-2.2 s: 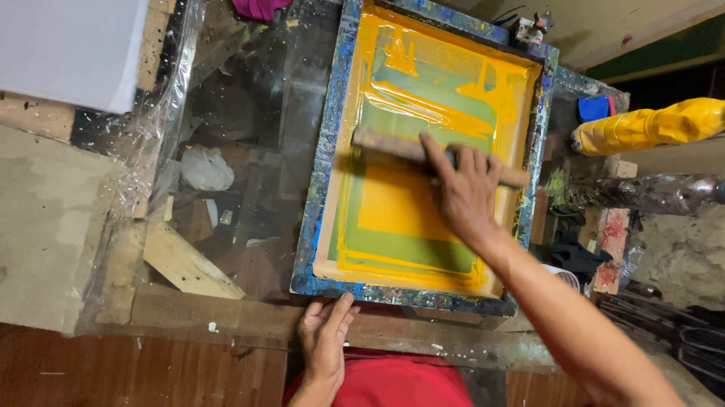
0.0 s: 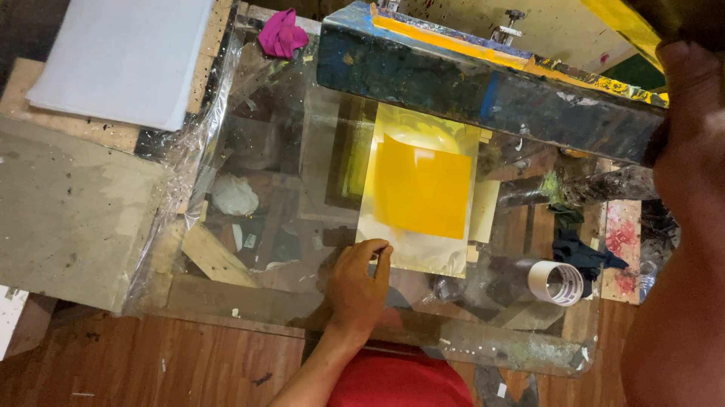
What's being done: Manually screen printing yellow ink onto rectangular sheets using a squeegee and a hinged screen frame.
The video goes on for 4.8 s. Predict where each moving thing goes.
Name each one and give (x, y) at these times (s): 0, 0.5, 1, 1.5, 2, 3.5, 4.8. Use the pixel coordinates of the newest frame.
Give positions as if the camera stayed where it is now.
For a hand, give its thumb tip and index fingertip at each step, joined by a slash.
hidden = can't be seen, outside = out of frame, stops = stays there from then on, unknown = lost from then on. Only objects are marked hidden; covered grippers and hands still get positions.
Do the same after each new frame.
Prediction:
wooden squeegee: (668, 28) (655, 32) (561, 143) (485, 233) (447, 77) (441, 118) (437, 102)
blue hinged screen printing frame: (498, 79) (496, 82) (471, 120) (445, 159) (427, 168) (423, 165) (423, 159)
clear plastic sheet with yellow rectangle: (421, 190) (328, 193) (176, 224) (172, 229) (172, 229) (172, 229) hidden
left hand: (386, 252)/(387, 244) (237, 242)/(234, 236) (64, 291)/(46, 290) (389, 321)/(362, 282) (369, 303)/(339, 301) (362, 292)/(350, 299) (352, 284)/(349, 291)
right hand: (683, 49)/(664, 49) (664, 91)/(658, 57) unknown

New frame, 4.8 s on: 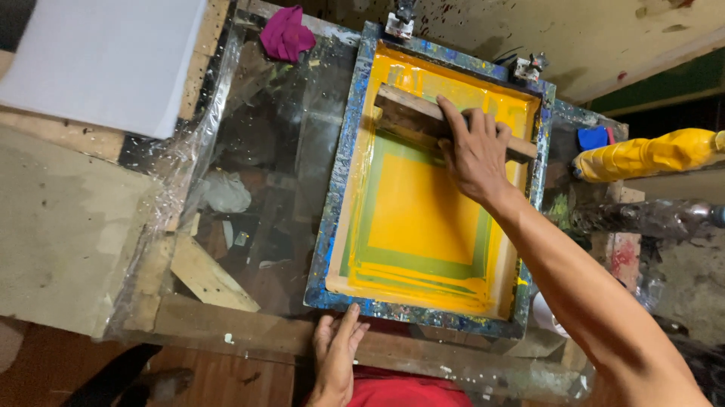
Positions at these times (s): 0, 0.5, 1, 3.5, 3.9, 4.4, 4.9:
wooden squeegee: (455, 125) (437, 263) (453, 154) hidden (663, 116) (505, 269) (464, 118)
blue hinged screen printing frame: (436, 183) (436, 183) (436, 183) hidden (498, 139) (457, 185) (441, 191)
clear plastic sheet with yellow rectangle: hidden hidden hidden (346, 227) (252, 266) stops
left hand: (353, 313)/(350, 319) (353, 312)/(341, 325) (355, 314)/(350, 317) (256, 296)/(249, 293) (191, 334)/(142, 334) (391, 351)/(365, 335) (375, 331)/(345, 332)
right hand: (439, 151)/(443, 106) (440, 275)/(421, 243) (445, 170)/(437, 130) unknown

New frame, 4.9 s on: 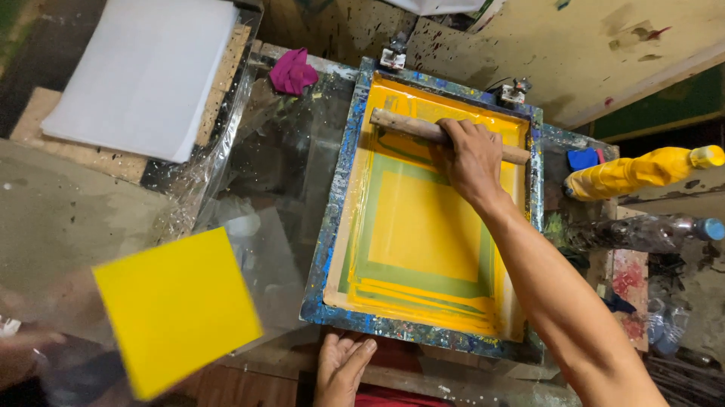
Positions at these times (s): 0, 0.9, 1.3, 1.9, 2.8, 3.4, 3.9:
wooden squeegee: (449, 138) (436, 317) (441, 195) (430, 280) (443, 144) (430, 274) (435, 184)
left hand: (369, 342)/(341, 343) (369, 342)/(352, 333) (367, 340)/(342, 351) (352, 323)/(345, 334) (350, 323)/(346, 331) (350, 320)/(347, 326) (350, 321)/(351, 323)
right hand: (434, 147)/(439, 129) (440, 336)/(425, 301) (431, 202)/(431, 183) (438, 294)/(415, 254) (428, 166)/(429, 125) (426, 293)/(416, 257) (432, 201)/(421, 164)

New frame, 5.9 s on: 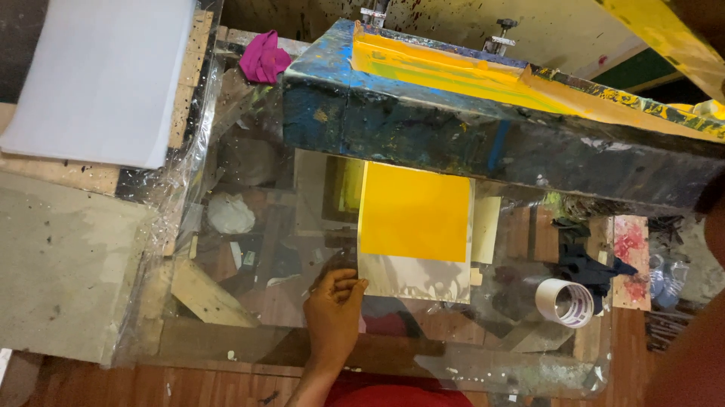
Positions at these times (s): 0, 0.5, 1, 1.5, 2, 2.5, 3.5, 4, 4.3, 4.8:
wooden squeegee: hidden hidden (666, 48) (645, 62) (531, 271) (453, 123) (446, 302) (433, 203) (435, 140) (423, 263)
blue hinged screen printing frame: hidden hidden (493, 109) (483, 112) (457, 175) (425, 188) (421, 182) stops
clear plastic sheet with yellow rectangle: (415, 213) (413, 214) (369, 222) (199, 271) (193, 291) (193, 291) hidden hidden hidden hidden
left hand: (364, 282)/(358, 273) (374, 282)/(373, 276) (307, 291)/(298, 287) (137, 368)/(132, 375) (409, 363)/(371, 312) (371, 338)/(358, 322) (367, 335)/(347, 339) (368, 331)/(349, 339) (353, 323)/(352, 335) (354, 319)/(352, 318)

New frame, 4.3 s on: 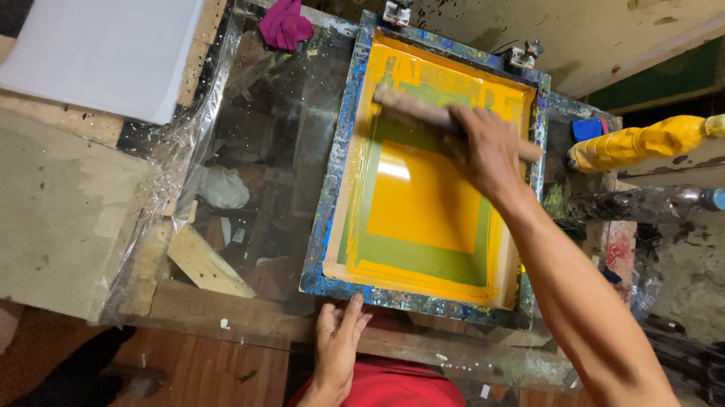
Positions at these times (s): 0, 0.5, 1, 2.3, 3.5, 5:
wooden squeegee: (457, 124) (431, 246) (447, 142) (451, 130) hidden (603, 196)
blue hinged screen printing frame: (432, 173) (432, 173) (432, 173) (432, 173) hidden (493, 136)
clear plastic sheet with yellow rectangle: hidden hidden hidden hidden (427, 203) (41, 217)
left hand: (353, 300)/(351, 312) (354, 297)/(352, 296) (353, 300)/(347, 304) (349, 301)/(345, 308) (370, 269)/(358, 255) (162, 323)/(184, 297)
right hand: (449, 140)/(447, 113) (421, 258)/(417, 225) (433, 166)/(434, 120) (436, 151)/(438, 108) unknown

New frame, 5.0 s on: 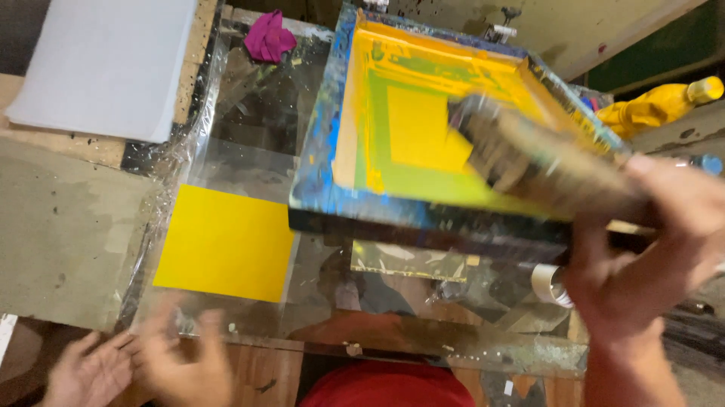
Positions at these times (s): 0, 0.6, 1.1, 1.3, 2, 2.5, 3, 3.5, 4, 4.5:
wooden squeegee: (561, 170) (477, 131) (442, 63) (442, 62) (445, 262) (436, 213) (435, 175) (428, 235) (435, 124) (429, 238)
blue hinged screen printing frame: (459, 124) (425, 170) (426, 175) (425, 169) (422, 165) stops
left hand: (166, 328)/(185, 302) (370, 321)/(332, 311) (370, 318)/(336, 311) (369, 320)/(340, 322) (366, 313)/(346, 304) (369, 312)/(344, 316) (356, 298)/(348, 309) (356, 295)/(349, 302) (354, 296)/(350, 295) (354, 294)/(348, 302)
right hand: (603, 188)/(642, 166) (472, 139)/(473, 121) (441, 79)/(436, 51) (433, 76)/(435, 55) (458, 279)/(436, 248) (440, 222)/(428, 197) (432, 188)/(426, 165) (432, 255)/(412, 214) (421, 147)/(419, 106) (447, 254)/(415, 214)

